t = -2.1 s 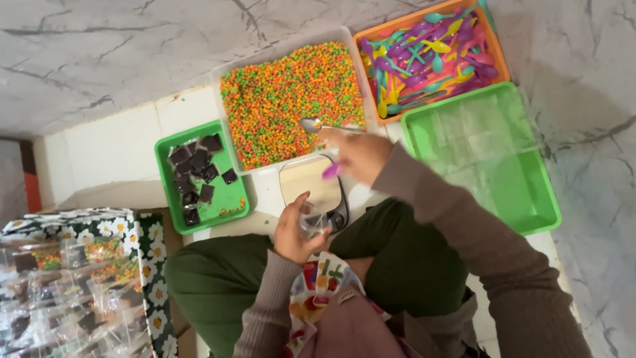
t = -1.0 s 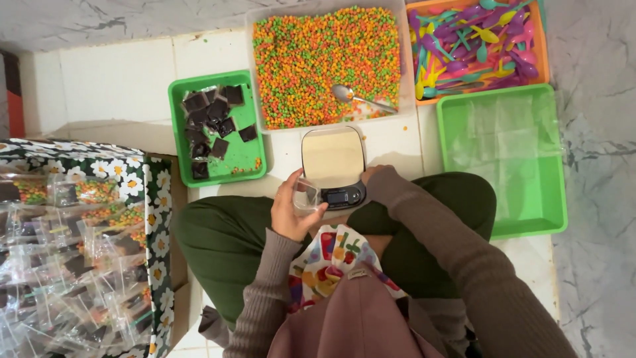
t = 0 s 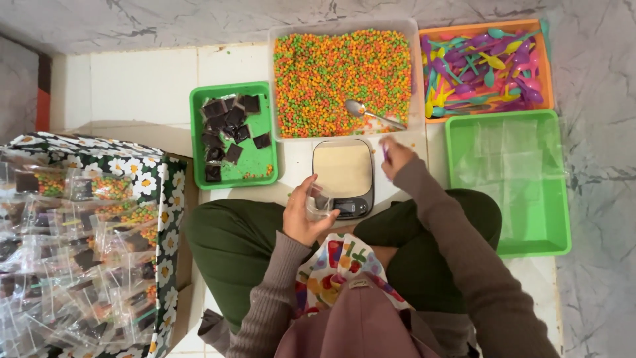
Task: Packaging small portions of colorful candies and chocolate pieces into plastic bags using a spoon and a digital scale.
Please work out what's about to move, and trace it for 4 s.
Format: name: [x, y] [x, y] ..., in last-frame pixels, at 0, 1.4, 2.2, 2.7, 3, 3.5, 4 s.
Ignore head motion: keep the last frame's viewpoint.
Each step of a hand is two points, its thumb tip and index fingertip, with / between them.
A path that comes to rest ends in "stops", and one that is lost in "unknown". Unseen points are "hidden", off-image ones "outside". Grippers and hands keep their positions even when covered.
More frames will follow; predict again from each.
metal spoon: [371, 114] [372, 120] [349, 98] [355, 94] [361, 87] [382, 87] [371, 122]
clear zip bag: [318, 204] [307, 203] [297, 202] [296, 139] [311, 111] [313, 110] [298, 115]
left hand: [339, 212]/[314, 176] [328, 211]/[302, 178] [319, 207]/[291, 177] [312, 149]/[288, 112] [320, 125]/[301, 88] [324, 124]/[304, 86] [313, 129]/[289, 92]
right hand: [385, 163]/[381, 146] [391, 129]/[394, 127] [365, 92]/[360, 91] [384, 85]/[379, 86] [398, 72]/[389, 74] [401, 74]/[396, 73] [385, 112]/[377, 114]

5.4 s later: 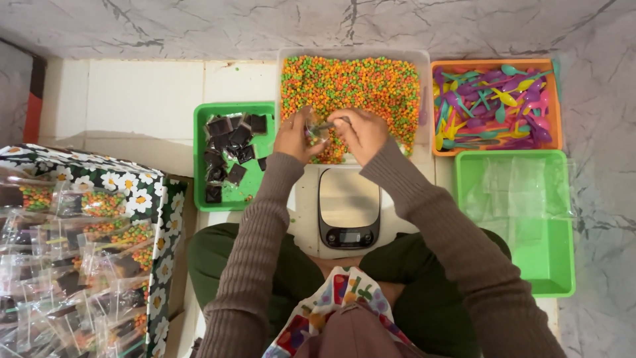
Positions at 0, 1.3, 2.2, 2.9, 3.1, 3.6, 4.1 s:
metal spoon: [328, 125] [362, 111] [348, 119] [368, 135] stops
clear zip bag: [316, 132] [302, 132] [316, 140] [341, 186] [351, 193] [357, 181] [351, 182]
left hand: [326, 142]/[309, 106] [310, 145]/[292, 110] [335, 151]/[316, 122] [357, 208]/[353, 164] [368, 217]/[374, 175] [291, 180]/[282, 158] [292, 176]/[282, 158]
right hand: [338, 120]/[332, 115] [395, 97]/[388, 100] [383, 129]/[376, 130] [380, 174]/[376, 151] [365, 202]/[355, 197] [377, 178]/[377, 176] [375, 174]/[377, 168]

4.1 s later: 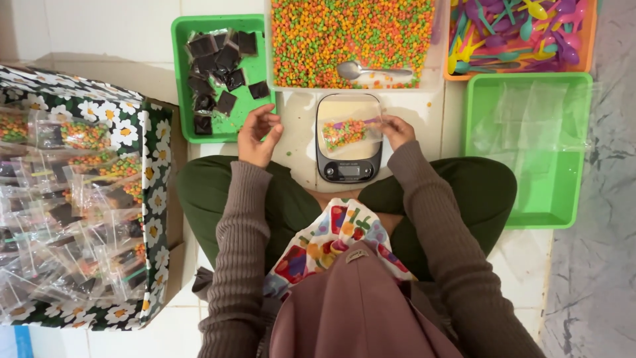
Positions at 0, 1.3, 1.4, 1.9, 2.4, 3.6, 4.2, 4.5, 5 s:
clear zip bag: [350, 132] [252, 143] [216, 143] [166, 142] [176, 137] [207, 161] [282, 300] [300, 317] [310, 319]
wrapped chocolate square: [258, 89] [258, 89] [257, 89] [251, 88] [245, 87] [204, 158] [273, 274] [295, 294] [304, 303]
left hand: [283, 126]/[272, 106] [289, 160]/[228, 116] [256, 150]/[186, 119] [200, 141]/[126, 128] [205, 138]/[141, 120] [241, 172]/[189, 133] [290, 273]/[288, 247] [300, 285]/[304, 268] [294, 300]/[295, 289]
right hand: [377, 123]/[379, 117] [259, 140]/[259, 138] [222, 145]/[217, 138] [248, 114]/[241, 103] [240, 96]/[237, 89] [213, 161]/[207, 155] [285, 282]/[273, 267] [305, 298]/[299, 278] [322, 286]/[315, 281]

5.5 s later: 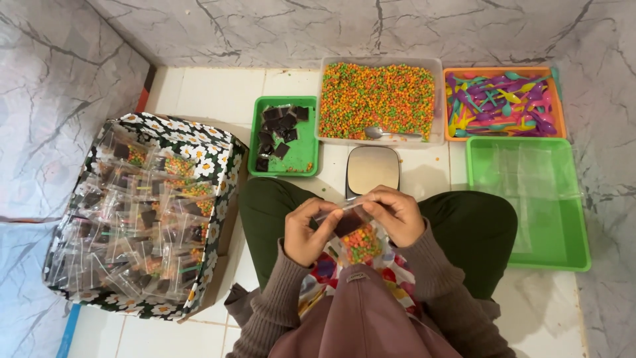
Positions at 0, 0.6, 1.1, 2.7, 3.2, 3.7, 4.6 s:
clear zip bag: [356, 234] [354, 233] [309, 212] [110, 157] [120, 132] hidden hidden
wrapped chocolate square: [349, 223] [350, 223] [305, 202] [105, 160] [113, 132] hidden hidden
left hand: [341, 213]/[340, 213] [341, 214]/[342, 218] [295, 201]/[296, 200] [99, 169]/[98, 160] [104, 129]/[108, 127] unknown
right hand: [363, 202]/[357, 205] [350, 209]/[348, 209] [393, 175]/[388, 165] [446, 157]/[446, 155] [427, 158]/[425, 157] [429, 164]/[427, 164] [475, 167]/[475, 161]

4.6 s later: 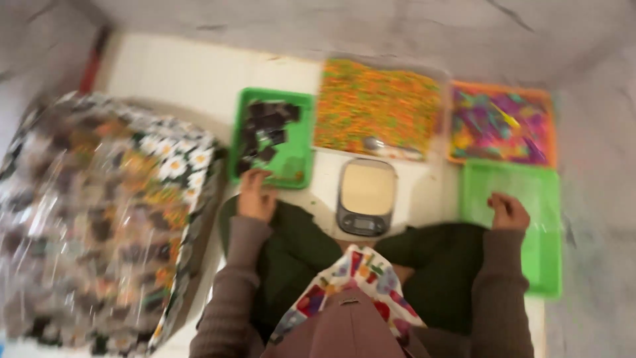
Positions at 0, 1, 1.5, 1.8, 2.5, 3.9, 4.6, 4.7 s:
clear zip bag: hidden [485, 221] [483, 219] [497, 218] [455, 211] [378, 202] [388, 202] [383, 201]
yellow plastic spoon: hidden hidden hidden hidden hidden hidden [427, 168] [389, 197]
left hand: [268, 192]/[270, 173] [251, 174]/[257, 168] [291, 178]/[299, 174] [423, 220]/[436, 210] [459, 226]/[476, 175] [402, 214]/[396, 180] [406, 215]/[397, 179] [400, 218]/[391, 181]
right hand: [495, 200]/[495, 194] [502, 228]/[524, 231] [495, 231]/[527, 223] [502, 226]/[542, 209] [472, 230]/[494, 197] [461, 148]/[466, 141] [418, 187]/[422, 176] [395, 205]/[394, 188]

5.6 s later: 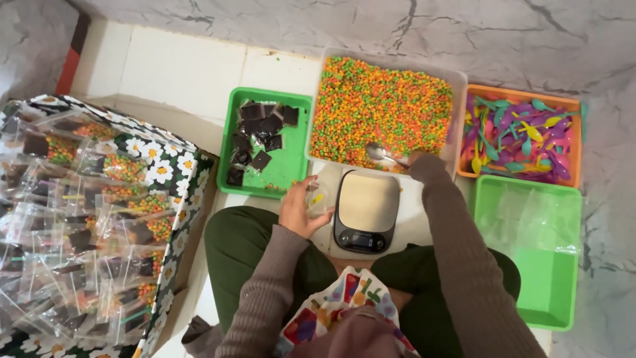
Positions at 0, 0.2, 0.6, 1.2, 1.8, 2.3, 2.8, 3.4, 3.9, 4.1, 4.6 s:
metal spoon: [390, 157] [391, 156] [379, 143] [363, 147] [386, 132] [389, 123] [380, 118] [410, 123] [363, 141] [371, 137] [388, 115]
clear zip bag: [317, 198] [315, 197] [313, 195] [316, 197] [334, 147] [352, 134] [356, 126] [329, 123] [317, 127] [321, 127] [341, 128]
left hand: [334, 213]/[316, 177] [333, 209]/[313, 175] [332, 207]/[312, 173] [335, 212]/[314, 176] [342, 162]/[323, 131] [358, 151]/[343, 119] [367, 140]/[353, 112] [338, 139]/[324, 108] [327, 141]/[312, 110] [330, 142]/[316, 111] [347, 145]/[334, 112]
right hand: [408, 169]/[409, 164] [407, 168]/[409, 163] [403, 132]/[400, 132] [381, 137]/[376, 138] [420, 125]/[411, 126] [424, 111]/[415, 112] [398, 114]/[390, 113] [424, 127]/[419, 122] [377, 132]/[379, 133] [392, 128]/[387, 131] [421, 104]/[411, 105]

